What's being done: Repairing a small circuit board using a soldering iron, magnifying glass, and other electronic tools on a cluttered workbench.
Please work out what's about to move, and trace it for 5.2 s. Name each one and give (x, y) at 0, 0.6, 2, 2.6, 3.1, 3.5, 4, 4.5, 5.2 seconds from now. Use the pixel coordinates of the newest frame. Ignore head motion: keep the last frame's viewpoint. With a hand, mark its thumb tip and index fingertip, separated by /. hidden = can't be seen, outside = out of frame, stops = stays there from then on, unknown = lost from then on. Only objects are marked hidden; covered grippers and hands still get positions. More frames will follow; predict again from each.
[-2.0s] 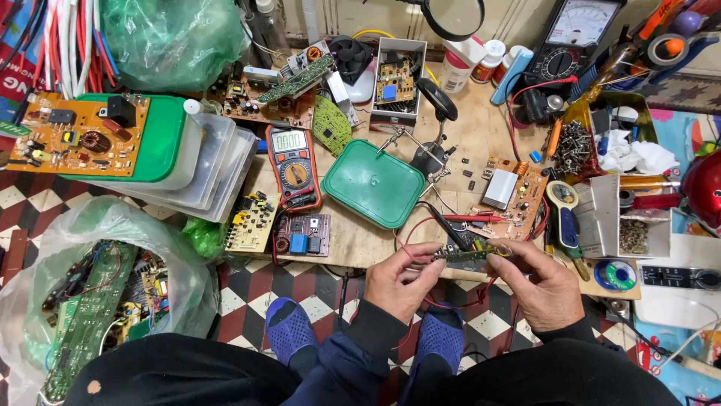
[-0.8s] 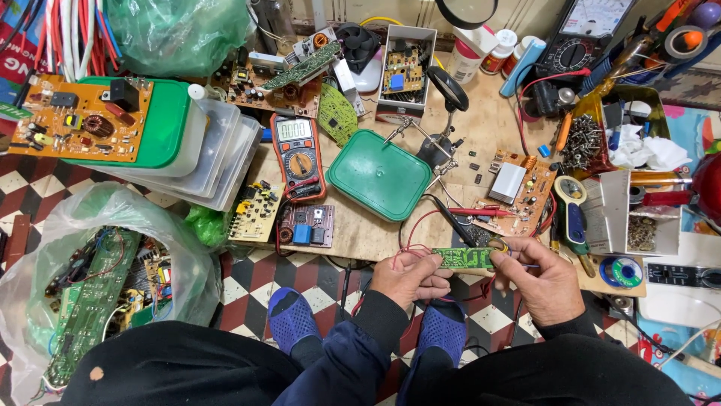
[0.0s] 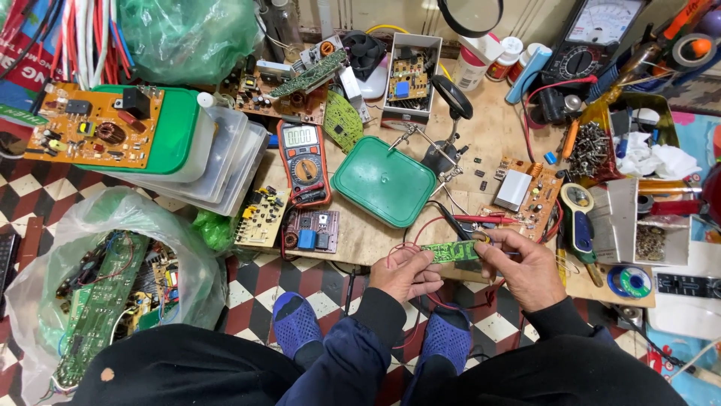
small narrow green circuit board: (451, 251) (417, 220) (428, 212) (434, 210) (426, 207) (422, 203) (429, 215) stops
orange soldering gun: hidden hidden hidden hidden (584, 384) (584, 384) (605, 382) (633, 309) (504, 263)
left hand: (433, 257)/(430, 261) (399, 227)/(397, 231) (413, 223)/(417, 227) (419, 224)/(421, 228) (410, 223)/(407, 228) (408, 222)/(405, 224) (419, 234)/(416, 236) (418, 237)/(408, 238) (421, 242)/(413, 240)
right hand: (482, 249)/(480, 238) (465, 168)/(451, 180) (451, 183)/(454, 188) (485, 193)/(474, 195) outside outside (635, 354)/(612, 359) (555, 315)/(589, 298) (463, 287)/(478, 261)

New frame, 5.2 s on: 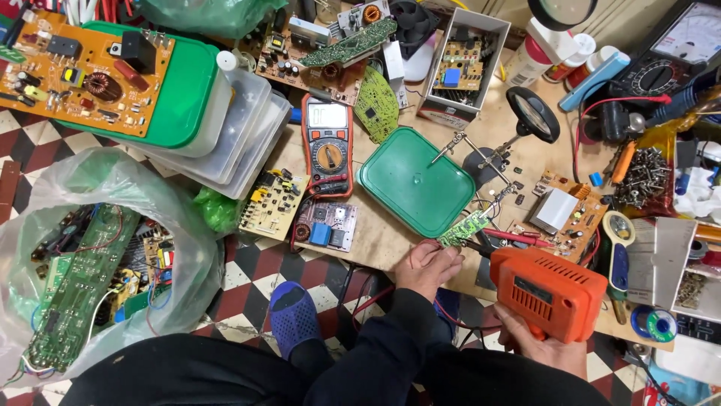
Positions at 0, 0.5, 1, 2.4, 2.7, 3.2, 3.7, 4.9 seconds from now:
left hand: (453, 252)/(441, 246) (456, 252)/(446, 248) (457, 252)/(448, 247) (458, 251)/(451, 249) (455, 252)/(446, 250) (438, 246)/(446, 250) (444, 248)/(450, 251) (451, 249)/(446, 244)
right hand: (500, 313)/(518, 285) (496, 308)/(524, 264) (495, 306)/(513, 275) (498, 311)/(524, 271) (498, 311)/(542, 263) (498, 307)/(519, 279) (498, 302)/(508, 290) (503, 308)/(544, 261)

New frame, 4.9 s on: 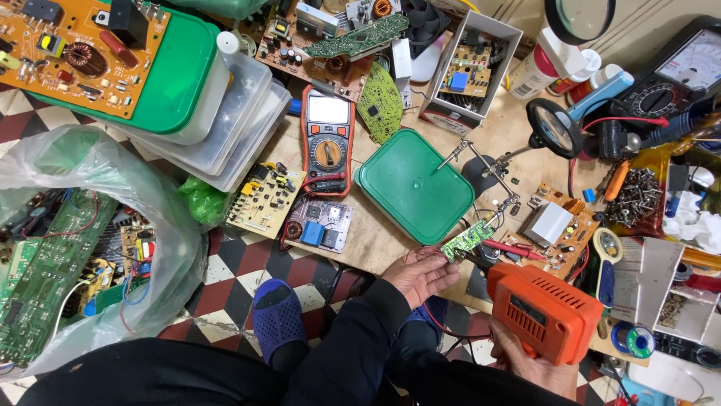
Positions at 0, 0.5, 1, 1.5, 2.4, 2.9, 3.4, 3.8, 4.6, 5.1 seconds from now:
small narrow green circuit board: (466, 240) (466, 240) (468, 240) (470, 241) (470, 239) (471, 238) (472, 238) (472, 238) (481, 238) (478, 239)
left hand: (443, 260)/(438, 255) (443, 260)/(440, 254) (445, 260)/(444, 256) (448, 259)/(450, 254) (446, 257)/(440, 251) (445, 254)/(445, 252) (446, 254)/(442, 250) (445, 251)/(444, 250) (447, 243)/(452, 243) (451, 235)/(452, 240)
right hand: (495, 326)/(539, 281) (496, 324)/(534, 284) (500, 323)/(536, 284) (503, 324)/(538, 285) (498, 322)/(540, 278) (500, 320)/(544, 277) (497, 318)/(510, 307) (499, 319)/(541, 277) (500, 315)/(513, 305) (500, 325)/(544, 282)

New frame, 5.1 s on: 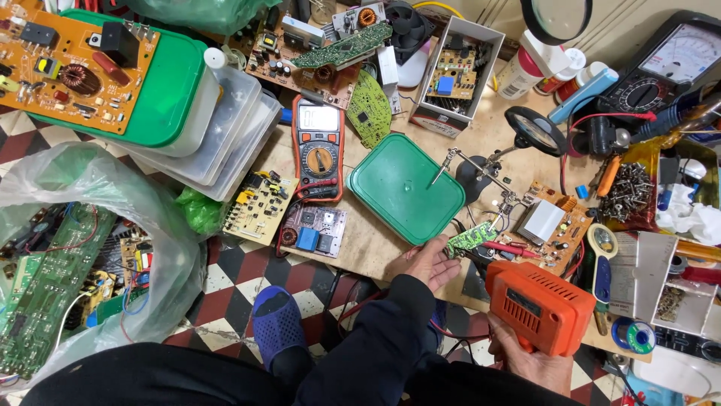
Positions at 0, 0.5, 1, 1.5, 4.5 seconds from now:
orange soldering gun: (540, 304) (539, 304) (539, 305) (537, 305) outside
right hand: (494, 322)/(536, 277) (493, 318)/(526, 283) (493, 320)/(511, 305) (536, 317)/(547, 279) outside

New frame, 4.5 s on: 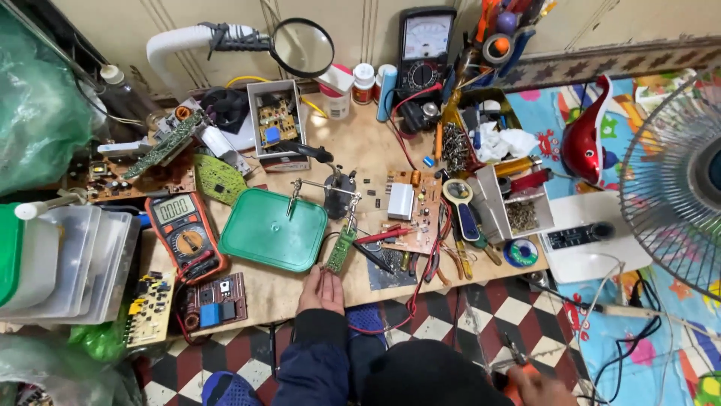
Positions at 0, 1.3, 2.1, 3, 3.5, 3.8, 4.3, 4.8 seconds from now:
cream and blue handheld magnifying glass: (462, 206) (517, 271) (289, 292) (298, 289) (296, 309) (274, 347) (282, 346) (285, 344)
tiny black electronic chip: hidden (243, 346) (199, 334) (230, 330) (242, 329) (264, 346) stops
left hand: (315, 269)/(315, 267) (227, 367)/(234, 317) (201, 366)/(184, 344) (248, 348)/(254, 346) (241, 342)/(249, 343) (252, 351)/(250, 348) stops
right hand: (510, 347)/(519, 369) (494, 324)/(480, 290) (256, 330)/(261, 335) (271, 315)/(271, 316) (285, 322)/(274, 352) (270, 359)/(264, 383) (272, 360)/(265, 356) (277, 359)/(269, 356)

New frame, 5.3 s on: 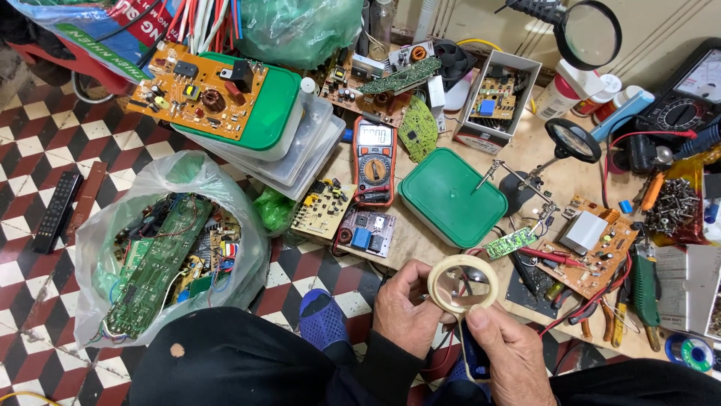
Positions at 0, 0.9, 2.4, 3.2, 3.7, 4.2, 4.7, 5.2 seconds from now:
cream and blue handheld magnifying glass: (465, 301) (464, 303) (463, 303) (448, 291) (568, 288) (606, 300) (547, 280) (550, 224)
left hand: (452, 295)/(443, 288) (449, 296)/(441, 289) (450, 291)/(444, 285) (441, 293)/(437, 271) (525, 255)/(521, 259) (560, 191)/(556, 195) (503, 257)/(505, 226) (503, 262)/(498, 236)
right hand: (472, 311)/(453, 296) (468, 313)/(448, 296) (468, 313)/(449, 295) (456, 314)/(452, 321) (569, 292)/(522, 309) (616, 303)/(568, 293) (533, 289)/(524, 282) (544, 246)/(561, 234)

